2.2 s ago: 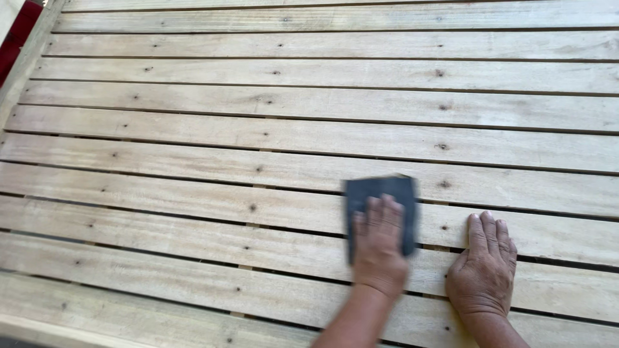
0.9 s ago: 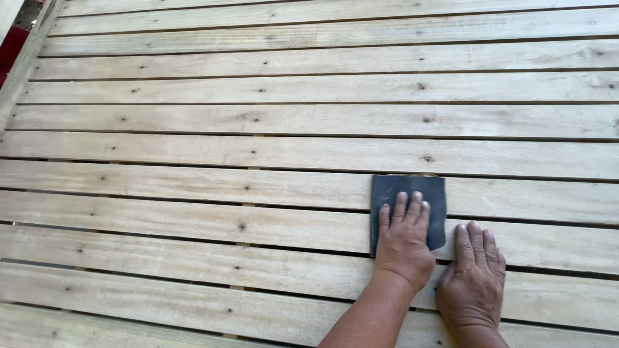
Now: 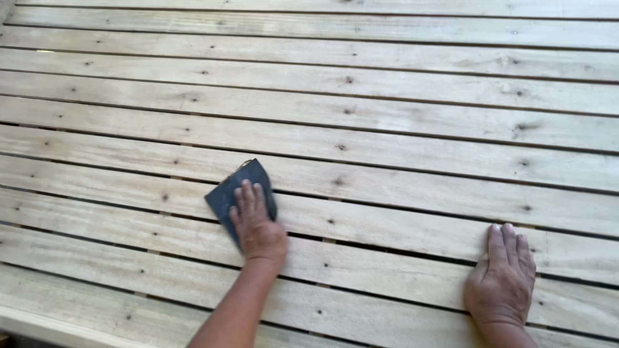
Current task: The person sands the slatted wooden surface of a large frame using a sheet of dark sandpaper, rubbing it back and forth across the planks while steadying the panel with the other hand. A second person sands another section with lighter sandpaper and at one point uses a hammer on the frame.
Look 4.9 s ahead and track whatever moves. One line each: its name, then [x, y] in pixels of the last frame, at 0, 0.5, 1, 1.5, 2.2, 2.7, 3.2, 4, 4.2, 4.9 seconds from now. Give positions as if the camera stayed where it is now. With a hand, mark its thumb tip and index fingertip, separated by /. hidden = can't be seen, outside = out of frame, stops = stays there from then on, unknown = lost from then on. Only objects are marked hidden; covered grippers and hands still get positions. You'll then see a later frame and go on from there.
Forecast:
dark sandpaper sheet: [243, 203] [313, 236] [352, 241] [428, 224] [357, 205] [431, 232] [431, 227] [527, 251] [378, 221] [376, 215]
left hand: [277, 216]/[261, 179] [334, 254]/[335, 221] [345, 268]/[372, 231] [431, 251]/[446, 212] [386, 238]/[383, 194] [433, 259]/[453, 221] [440, 251]/[451, 204] [532, 277]/[554, 242] [411, 226]/[401, 192] [414, 221]/[388, 190]
right hand: [483, 252]/[495, 224] [473, 254]/[483, 225] [475, 255]/[486, 224] [478, 256]/[488, 226] [477, 261]/[490, 228] [465, 256]/[483, 228] [490, 263]/[487, 230] outside [618, 273]/outside [617, 272]/outside

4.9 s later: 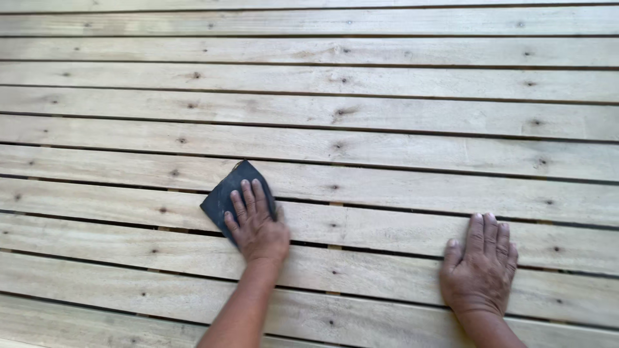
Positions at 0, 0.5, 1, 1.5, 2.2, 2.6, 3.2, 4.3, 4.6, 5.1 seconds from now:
dark sandpaper sheet: [241, 204] [238, 199] [301, 208] [319, 201] [349, 191] [301, 201] [267, 200] [309, 219] [502, 240] [495, 246]
left hand: [281, 207]/[254, 179] [270, 210]/[260, 177] [316, 238]/[323, 198] [335, 222]/[342, 181] [357, 212]/[372, 174] [334, 219]/[318, 178] [300, 221]/[280, 181] [347, 220]/[323, 190] [517, 278]/[526, 229] [521, 271]/[517, 222]
right hand: [456, 243]/[484, 215] [460, 242]/[487, 216] [396, 227]/[424, 199] [403, 231]/[430, 203] [398, 233]/[425, 204] [402, 232]/[424, 204] [398, 226]/[416, 198] [570, 250]/[590, 221] [575, 255]/[586, 224] [607, 259]/outside

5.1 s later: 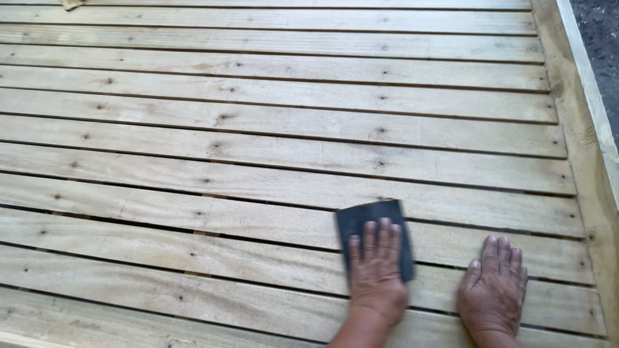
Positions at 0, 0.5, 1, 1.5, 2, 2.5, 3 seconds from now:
dark sandpaper sheet: [374, 246] [277, 225] [246, 224] [360, 260] [508, 298] [470, 319] [359, 285]
left hand: [395, 269]/[392, 224] [311, 235]/[291, 201] [283, 236]/[270, 205] [369, 291]/[383, 245] [540, 339]/[542, 290] outside/[486, 296] [394, 301]/[371, 260]
right hand: [474, 261]/[495, 236] [498, 287]/[522, 263] [496, 286]/[519, 263] [491, 291]/[496, 259] [561, 255]/[552, 231] [541, 249]/[519, 234] [517, 246]/[510, 233]

